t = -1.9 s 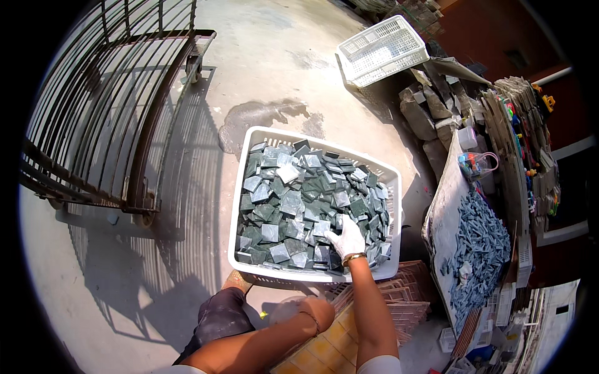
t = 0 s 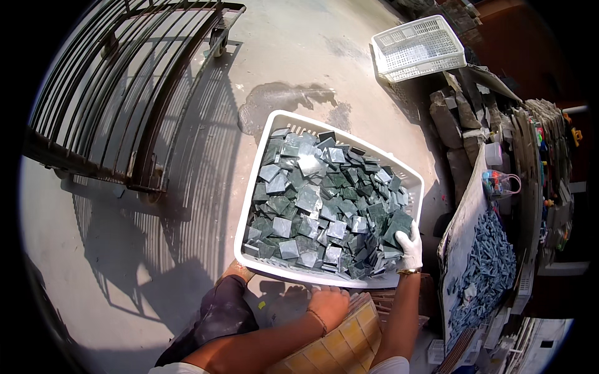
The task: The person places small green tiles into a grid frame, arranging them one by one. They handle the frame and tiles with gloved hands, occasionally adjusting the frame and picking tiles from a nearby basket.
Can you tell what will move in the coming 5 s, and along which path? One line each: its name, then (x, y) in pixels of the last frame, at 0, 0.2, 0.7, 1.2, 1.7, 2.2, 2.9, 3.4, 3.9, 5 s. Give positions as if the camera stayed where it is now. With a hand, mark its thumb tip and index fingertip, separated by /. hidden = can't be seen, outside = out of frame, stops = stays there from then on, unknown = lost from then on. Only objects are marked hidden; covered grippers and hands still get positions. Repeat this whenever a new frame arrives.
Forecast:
handful of green tiles: (397, 230) (399, 301) (350, 354) (350, 354) (350, 354) (350, 354) (350, 354) hidden hidden hidden
handful of green tiles: hidden hidden hidden hidden hidden (384, 208) (419, 267) (351, 362) (327, 358) (327, 358)
left hand: (345, 310)/(340, 299) (346, 312)/(341, 299) (337, 309)/(336, 302) (337, 318)/(335, 306) (342, 322)/(338, 310) (344, 322)/(341, 309) (350, 309)/(344, 298) (348, 312)/(342, 301) (340, 311)/(335, 300) (335, 318)/(332, 307)
right hand: (399, 231)/(404, 215) (399, 308)/(408, 287) (379, 285)/(399, 264) (362, 228)/(390, 196) (371, 216)/(380, 196) (383, 218)/(386, 199) (417, 273)/(429, 253) (364, 370)/(372, 344) (385, 249)/(409, 225) (400, 232)/(405, 215)

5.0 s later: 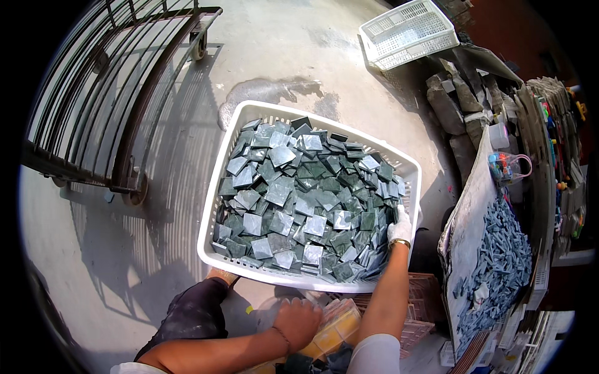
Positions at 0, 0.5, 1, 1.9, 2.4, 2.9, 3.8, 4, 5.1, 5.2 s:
yellow grid frame: (323, 348) (313, 356) (313, 363) (308, 355) (309, 354) (309, 355) (316, 365) outside (316, 362) (316, 362)
handful of green tiles: (393, 215) (406, 233) outside outside hidden hidden hidden hidden hidden hidden
handful of green tiles: hidden hidden hidden hidden (382, 254) (384, 255) outside outside stops
left hand: (314, 326)/(311, 313) (324, 318)/(318, 303) (321, 318)/(314, 305) (319, 315)/(317, 301) (326, 320)/(321, 305) (327, 320)/(321, 307) (325, 325)/(330, 311) (323, 351)/(340, 335) (226, 346)/(235, 338) (230, 343)/(236, 336)
right hand: (395, 226)/(399, 206) (401, 241)/(414, 225) outside (366, 269)/(393, 255) (363, 263)/(384, 246) (374, 260)/(388, 249) outside outside outside outside

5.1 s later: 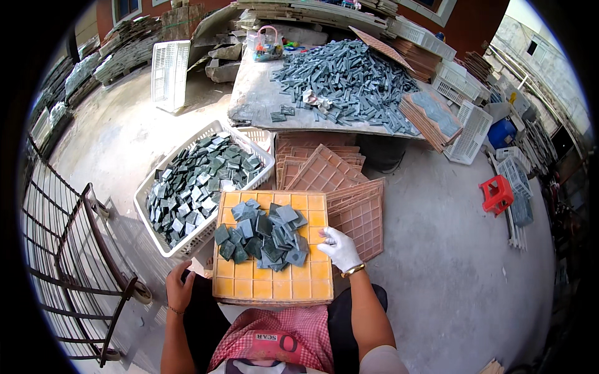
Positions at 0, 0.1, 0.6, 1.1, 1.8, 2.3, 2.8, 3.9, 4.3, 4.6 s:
square green tile: hidden hidden (339, 246) (323, 285) stops
square green tile: hidden hidden (299, 255) (299, 255) (299, 254) (298, 281) (305, 283) (284, 284) (281, 289) (281, 291)
left hand: (196, 273)/(194, 263) (199, 272)/(198, 265) (203, 268)/(204, 266) (203, 267)/(203, 265) (226, 269)/(227, 266) (287, 275)/(298, 275) (255, 284)/(262, 278) (250, 281)/(256, 276) (256, 284)/(259, 280) (266, 273)/(265, 267)
right hand: (320, 246)/(322, 231) (311, 254)/(313, 232) (358, 249)/(326, 240) (328, 293)/(327, 274) (301, 265)/(304, 241) (306, 287)/(298, 270) (308, 278)/(305, 271) (299, 282)/(298, 275) (295, 288)/(294, 278) (291, 262)/(294, 252)

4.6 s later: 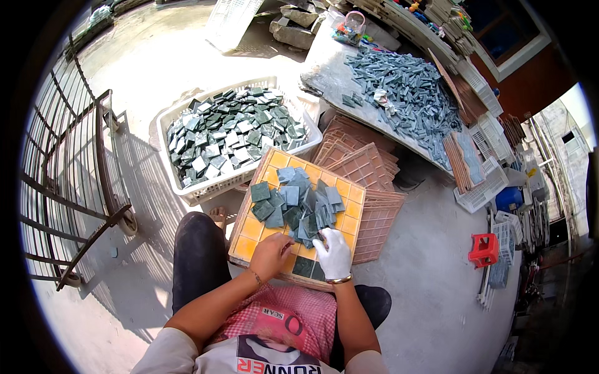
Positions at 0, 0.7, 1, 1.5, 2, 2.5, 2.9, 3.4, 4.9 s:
square green tile: (260, 192) (261, 193) (249, 208) (245, 245) stops
square green tile: hidden hidden hidden (275, 225) (263, 254) stops
square green tile: hidden hidden hidden (265, 216) (265, 216) (264, 220) (253, 229) stops
left hand: (288, 247)/(288, 241) (262, 204)/(262, 183) (253, 222)/(248, 201) (246, 256)/(249, 233) (248, 257)/(253, 238) (240, 230)/(241, 222) (248, 234)/(247, 223) (246, 228)/(245, 220) (257, 224)/(265, 229)
right hand: (315, 243)/(321, 234) (291, 241)/(296, 231) (275, 229)/(289, 212) (284, 224)/(287, 218) (269, 254)/(273, 246) (271, 229)/(271, 209) (262, 227)/(265, 212) (277, 228)/(285, 206) (287, 274)/(287, 255)

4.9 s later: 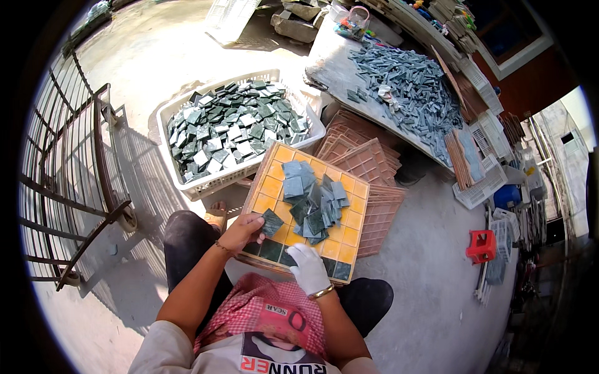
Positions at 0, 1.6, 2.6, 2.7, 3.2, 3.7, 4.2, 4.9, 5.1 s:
square green tile: hidden (335, 224) (338, 250) (335, 252) hidden hidden hidden hidden hidden
square green tile: hidden hidden (307, 227) (300, 229) (287, 243) (275, 228) stops
square green tile: hidden hidden hidden hidden (331, 225) (332, 248) (327, 247) hidden hidden
square green tile: hidden hidden hidden hidden (316, 233) (316, 233) (316, 233) (317, 239) (313, 245)
left hand: (262, 219)/(270, 224) (283, 244)/(286, 227) (305, 240)/(304, 218) (297, 241)/(297, 219) (285, 252)/(285, 231) (272, 238)/(268, 219) stops
right hand: (292, 269)/(292, 250) (343, 227)/(344, 223) (338, 247)/(340, 243) (336, 251)/(338, 246) (333, 225)/(340, 220) (331, 256)/(338, 240) (324, 256)/(332, 241) (316, 250)/(322, 233) (314, 255)/(318, 237)

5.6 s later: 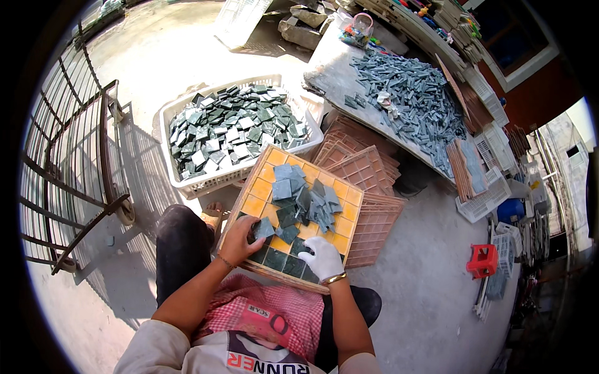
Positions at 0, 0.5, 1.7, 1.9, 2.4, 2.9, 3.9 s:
square green tile: (263, 228) (265, 230) (238, 202) (228, 196) (220, 186) (225, 187) (236, 195)
square green tile: hidden hidden (282, 221) (284, 220) (253, 206) stops
left hand: (263, 241)/(258, 221) (266, 241)/(259, 221) (241, 215)/(233, 198) (229, 207)/(222, 190) (222, 199)/(215, 183) (226, 201)/(220, 185) (237, 207)/(233, 193)
right hand: (300, 254)/(307, 241) (293, 238)/(296, 227) (293, 227)/(290, 210) (293, 222)/(296, 213) (265, 205)/(268, 199) (286, 248)/(295, 232) (283, 208)/(292, 192)

